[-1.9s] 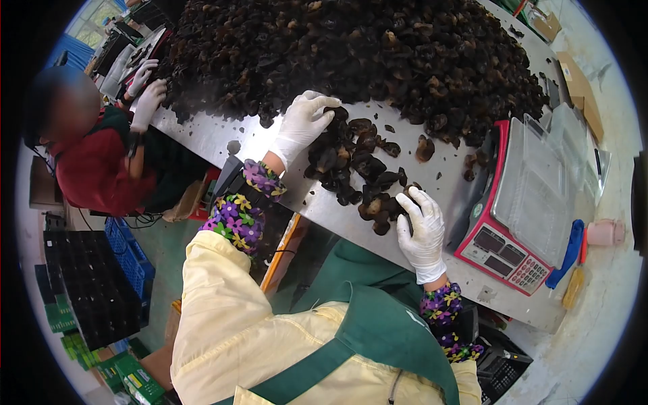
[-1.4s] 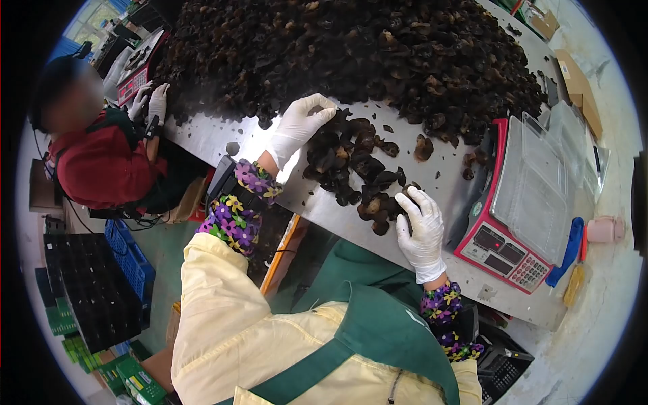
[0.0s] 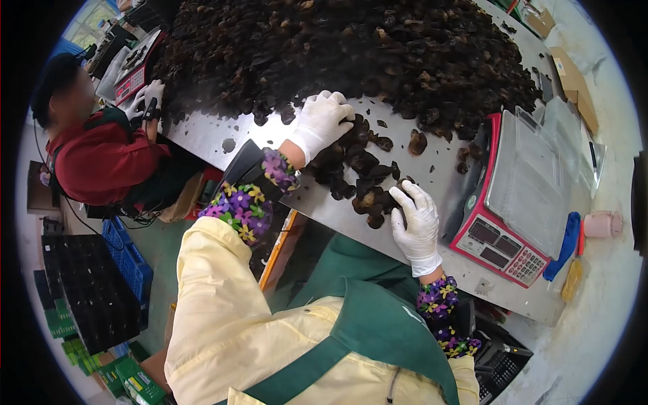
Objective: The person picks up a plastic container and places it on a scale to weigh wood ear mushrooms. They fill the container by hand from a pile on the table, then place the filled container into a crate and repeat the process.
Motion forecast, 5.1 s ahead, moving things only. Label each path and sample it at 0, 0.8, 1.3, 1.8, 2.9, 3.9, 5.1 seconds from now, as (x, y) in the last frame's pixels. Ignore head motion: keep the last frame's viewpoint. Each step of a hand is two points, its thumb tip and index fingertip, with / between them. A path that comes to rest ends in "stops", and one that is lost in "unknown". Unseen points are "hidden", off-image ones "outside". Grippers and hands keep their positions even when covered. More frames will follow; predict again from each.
large handful of wood ear mushrooms: (359, 170) (359, 170) (359, 170) (359, 154) (547, 202) (563, 216) (534, 199)
left hand: (345, 122)/(348, 113) (224, 172)/(212, 161) (350, 136)/(337, 100) (356, 146)/(359, 136) (478, 122)/(489, 124) (525, 214)/(545, 180) (426, 170)/(436, 154)
right hand: (397, 211)/(395, 190) (395, 212)/(395, 188) (356, 229)/(387, 175) (340, 198)/(366, 149) (447, 186)/(496, 131) (547, 234)/(569, 209) (561, 220)/(565, 215)

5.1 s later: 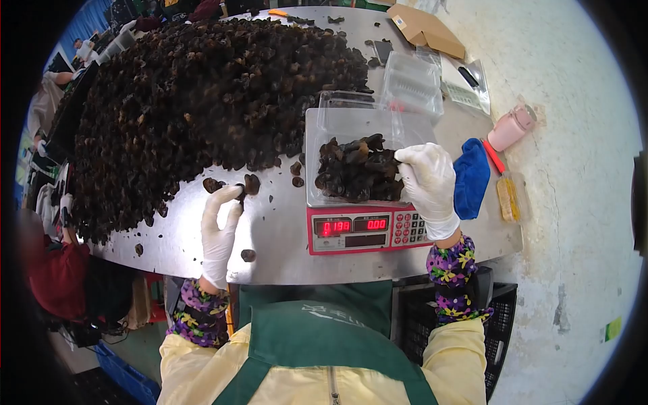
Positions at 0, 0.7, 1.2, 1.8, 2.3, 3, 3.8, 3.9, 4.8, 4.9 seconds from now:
small handful of wood ear mushrooms: (225, 187) (225, 187) (225, 187) (210, 200) (252, 181) (267, 206) (260, 212) (271, 216) (293, 213) (291, 218)
left hand: (237, 209)/(238, 193) (213, 236)/(212, 225) (240, 254)/(238, 249) (214, 201)/(212, 196) (252, 178)/(244, 169) (272, 204)/(270, 202) (261, 187)/(265, 182) (267, 188)/(277, 187) (299, 209)/(303, 190) (296, 208)/(301, 194)
right hand: (397, 168)/(395, 161) (395, 185)/(394, 174) (407, 176)/(404, 167) (433, 202)/(430, 194) (432, 206)/(429, 199) (439, 182)/(436, 176) (380, 193)/(381, 180) (369, 197)/(370, 186) (410, 185)/(405, 177) (420, 177)/(413, 169)

